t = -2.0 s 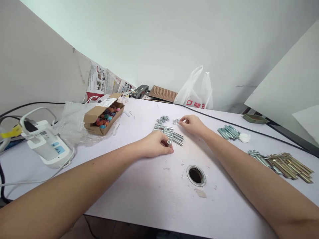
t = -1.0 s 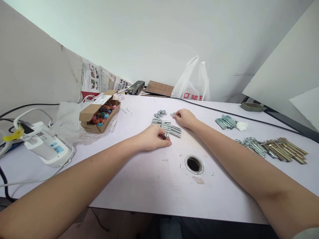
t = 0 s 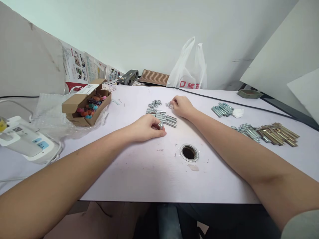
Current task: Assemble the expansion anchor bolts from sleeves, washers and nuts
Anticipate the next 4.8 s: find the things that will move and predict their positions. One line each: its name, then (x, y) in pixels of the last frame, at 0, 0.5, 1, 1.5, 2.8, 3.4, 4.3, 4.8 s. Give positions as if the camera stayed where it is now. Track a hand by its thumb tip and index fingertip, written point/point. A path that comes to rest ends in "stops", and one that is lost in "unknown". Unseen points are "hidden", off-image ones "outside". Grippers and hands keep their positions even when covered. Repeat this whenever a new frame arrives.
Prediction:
small silver spring washer: hidden (176, 104) (172, 110) (159, 110) hidden hidden hidden hidden
silver hex nut: hidden hidden hidden hidden (155, 105) (156, 107) (154, 116) (155, 120)
right hand: (172, 101)/(172, 103) (176, 102)/(176, 104) (172, 111)/(175, 111) (158, 110)/(167, 118) (157, 105)/(156, 105) (156, 108)/(162, 111) (159, 118)/(154, 118) (162, 121)/(154, 124)

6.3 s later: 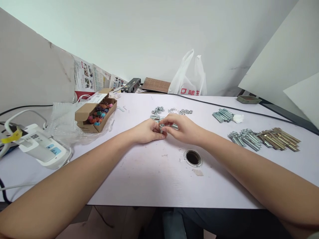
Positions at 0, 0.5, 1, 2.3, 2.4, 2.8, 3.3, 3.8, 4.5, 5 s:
silver anchor bolt with sleeve: (161, 131) (161, 131) (161, 130) (165, 125) (168, 123) (220, 138) (236, 140) (236, 140) (236, 140) hidden
silver hex nut: (162, 127) (161, 128) (161, 126) (162, 122) (165, 121) (213, 130) (222, 135) (222, 135) hidden hidden
left hand: (167, 137)/(160, 139) (166, 138)/(164, 139) (166, 138)/(164, 139) (169, 135)/(166, 139) (172, 137)/(169, 138) (173, 136)/(168, 139) (170, 134)/(166, 139) (169, 134)/(166, 140) (171, 128)/(167, 137) (168, 133)/(162, 137)
right hand: (165, 129)/(161, 129) (163, 127)/(172, 131) (168, 117)/(170, 131) (162, 127)/(162, 129) (164, 125)/(163, 128) (209, 133)/(224, 137) (222, 122)/(226, 125) (218, 119)/(220, 117) (173, 132)/(174, 137) (184, 111)/(186, 113)

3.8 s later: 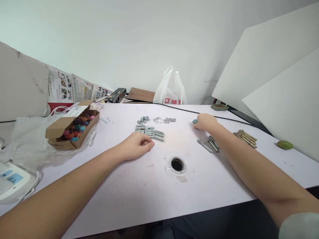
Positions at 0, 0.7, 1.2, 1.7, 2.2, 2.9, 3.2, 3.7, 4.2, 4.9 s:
silver hex nut: hidden hidden hidden hidden hidden (147, 120) (155, 122) hidden hidden hidden
left hand: (154, 144)/(151, 149) (155, 138)/(152, 147) (153, 143)/(147, 147) stops
right hand: (198, 126)/(199, 124) (157, 142)/(158, 147) (168, 120)/(170, 122) (171, 120)/(171, 121) (164, 115)/(165, 117) (149, 122)/(150, 123) (157, 123)/(158, 125) (164, 125)/(163, 126) (161, 136)/(167, 137) (159, 136)/(170, 133)

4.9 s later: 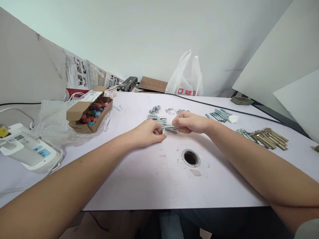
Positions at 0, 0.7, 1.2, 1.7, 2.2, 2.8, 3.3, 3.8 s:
silver expansion sleeve: (170, 127) (169, 127) (165, 130) (164, 131) stops
right hand: (174, 126)/(186, 124) (173, 124)/(187, 123) (167, 127)/(171, 129) (176, 121)/(168, 121) (173, 110)/(174, 118) (182, 113)/(182, 113) (180, 114)/(181, 116) (180, 113)/(182, 112)

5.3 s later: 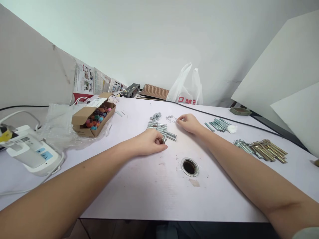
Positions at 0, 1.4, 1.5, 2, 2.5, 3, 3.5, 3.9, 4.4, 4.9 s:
silver flat washer: (177, 120) (165, 135) (164, 138) (165, 139) hidden hidden hidden hidden hidden hidden
right hand: (177, 121)/(177, 122) (165, 133)/(169, 137) (165, 136)/(170, 141) (175, 138)/(169, 136) (164, 142)/(168, 141) (164, 140)/(159, 140) (166, 149)/(161, 137) (170, 141)/(170, 138) (171, 129)/(168, 139) (168, 136)/(179, 144)

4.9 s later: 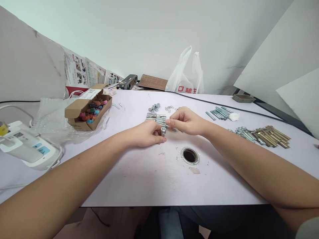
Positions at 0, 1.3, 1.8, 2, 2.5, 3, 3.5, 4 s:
silver threaded bolt: (163, 133) (181, 133) (227, 137) (226, 136) stops
silver expansion sleeve: (163, 134) (181, 134) (216, 136) (226, 136) stops
silver hex nut: (163, 129) (179, 125) (198, 128) (205, 129) (221, 131) stops
left hand: (166, 140)/(162, 141) (171, 141)/(165, 140) (171, 138)/(165, 141) (171, 137)/(165, 141) (169, 138)/(164, 141) (172, 125)/(168, 133) (168, 133)/(162, 137) (169, 135)/(164, 138)
right hand: (166, 126)/(179, 134) (177, 126)/(183, 129) (216, 133)/(227, 132) (215, 129)/(225, 129) (211, 118)/(215, 121) (171, 129)/(173, 136) (172, 128)/(174, 129) (173, 123)/(175, 126)

